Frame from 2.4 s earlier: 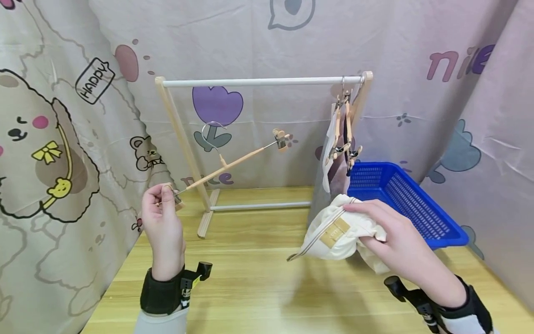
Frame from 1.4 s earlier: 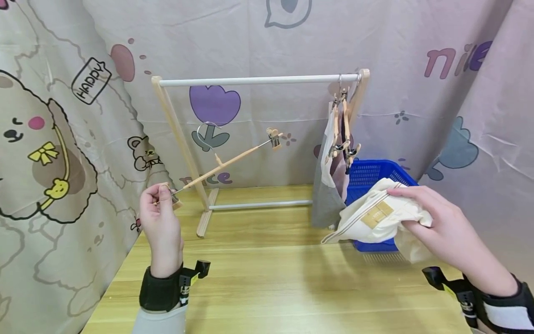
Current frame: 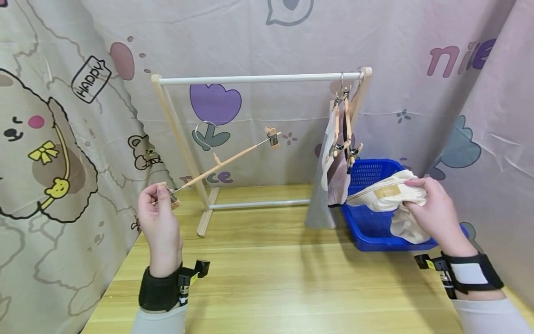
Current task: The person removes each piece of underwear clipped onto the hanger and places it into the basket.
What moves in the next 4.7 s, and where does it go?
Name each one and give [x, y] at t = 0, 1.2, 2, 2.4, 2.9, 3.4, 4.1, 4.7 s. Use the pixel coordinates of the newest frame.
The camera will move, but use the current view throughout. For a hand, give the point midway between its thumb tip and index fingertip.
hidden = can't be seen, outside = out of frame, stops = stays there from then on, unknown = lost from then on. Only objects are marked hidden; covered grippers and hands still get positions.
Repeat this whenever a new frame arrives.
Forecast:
cream underwear: [395, 199] [378, 217] [371, 223] stops
wooden clip hanger: [219, 165] [219, 165] [216, 164] [215, 160] [207, 144] [197, 125] [191, 112] [189, 113]
left hand: [162, 185] [162, 185] [160, 185] [158, 180] [150, 163] [139, 144] [137, 126] [137, 126]
right hand: [417, 194] [397, 219] [384, 228] [373, 223] [368, 217] [362, 214] stops

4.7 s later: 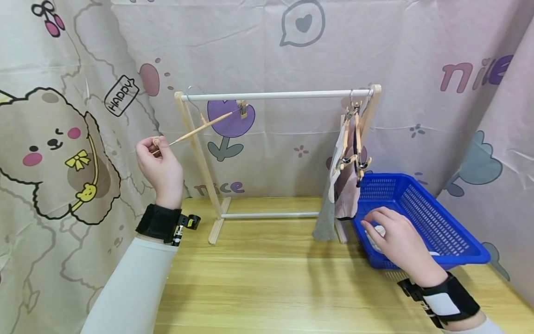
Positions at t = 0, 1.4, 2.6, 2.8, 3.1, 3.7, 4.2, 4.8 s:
grey underwear with cream waistband: [329, 195] [329, 195] [329, 195] [329, 195] [329, 195] [329, 195] [325, 217] [326, 197]
left hand: [159, 136] [156, 140] [289, 148] [310, 156] [330, 161] [348, 159] [345, 159] [333, 155]

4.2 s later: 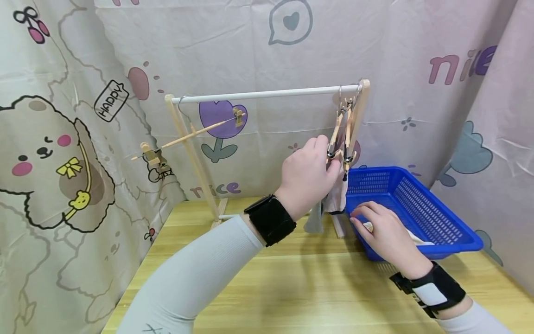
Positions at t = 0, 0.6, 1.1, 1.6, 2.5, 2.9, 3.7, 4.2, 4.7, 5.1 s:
wooden clip hanger: [335, 133] [332, 131] [327, 130] [321, 122] [304, 121] [298, 122] [291, 140] [286, 160] [280, 171] [281, 174]
grey underwear with cream waistband: [316, 213] [316, 193] [313, 189] [314, 177] [302, 176] [296, 177] [292, 192] [288, 208] [285, 217] [283, 220]
left hand: [337, 156] [325, 152] [317, 146] [309, 139] [291, 143] [282, 148] [269, 176] [264, 200] [255, 211] [253, 215]
right hand: [359, 222] [361, 222] [361, 222] [363, 219] [361, 218] [360, 219] [359, 220] [358, 222] [354, 231] [346, 240]

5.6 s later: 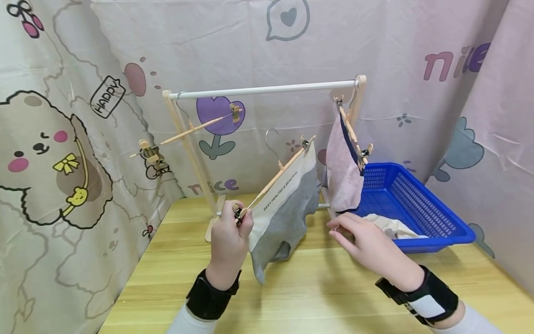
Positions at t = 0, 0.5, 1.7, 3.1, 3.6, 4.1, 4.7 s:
wooden clip hanger: [280, 173] [278, 170] [288, 189] [291, 190] [284, 194] [279, 198] [277, 199]
grey underwear with cream waistband: [285, 216] [282, 215] [285, 231] [299, 235] [299, 232] [298, 237] [298, 237]
left hand: [247, 212] [236, 205] [234, 208] [230, 197] [272, 199] [290, 200] [288, 200]
right hand: [336, 233] [334, 211] [336, 169] [346, 185] [339, 190] [335, 196] [333, 196]

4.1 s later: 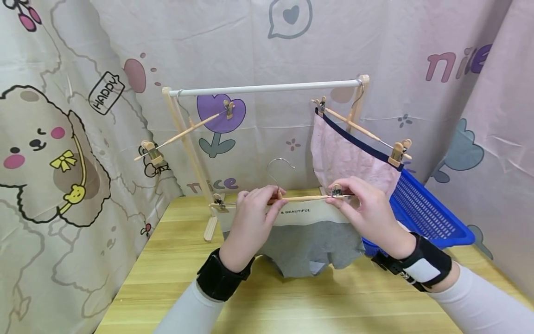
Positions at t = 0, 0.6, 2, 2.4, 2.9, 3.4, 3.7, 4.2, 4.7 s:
grey underwear with cream waistband: [299, 238] [299, 237] [297, 233] [297, 233] [292, 247] [267, 267] stops
right hand: [336, 197] [335, 196] [329, 184] [330, 185] [332, 186] [335, 188] [336, 188] [323, 185] [296, 212]

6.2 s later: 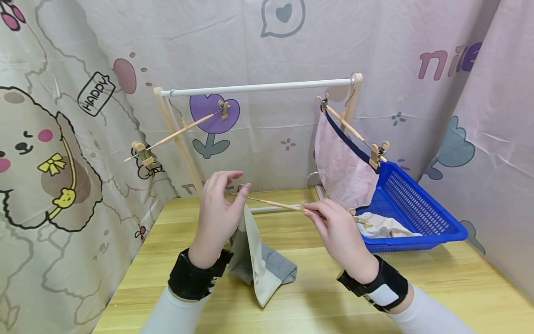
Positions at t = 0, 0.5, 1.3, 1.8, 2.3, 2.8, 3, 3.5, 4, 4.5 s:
wooden clip hanger: [304, 210] [311, 212] [317, 215] [319, 215] [319, 216] [319, 216] [319, 216] [316, 217] [310, 215] [303, 210]
grey underwear with cream waistband: [258, 260] [258, 259] [261, 260] [260, 266] [263, 273] stops
left hand: [250, 182] [256, 193] [264, 193] [267, 194] [267, 195] [266, 197] [266, 198] [264, 201] [257, 204] [248, 204]
right hand: [310, 212] [317, 216] [323, 218] [324, 219] [324, 219] [324, 220] [324, 220] [324, 221] [318, 219] [315, 214]

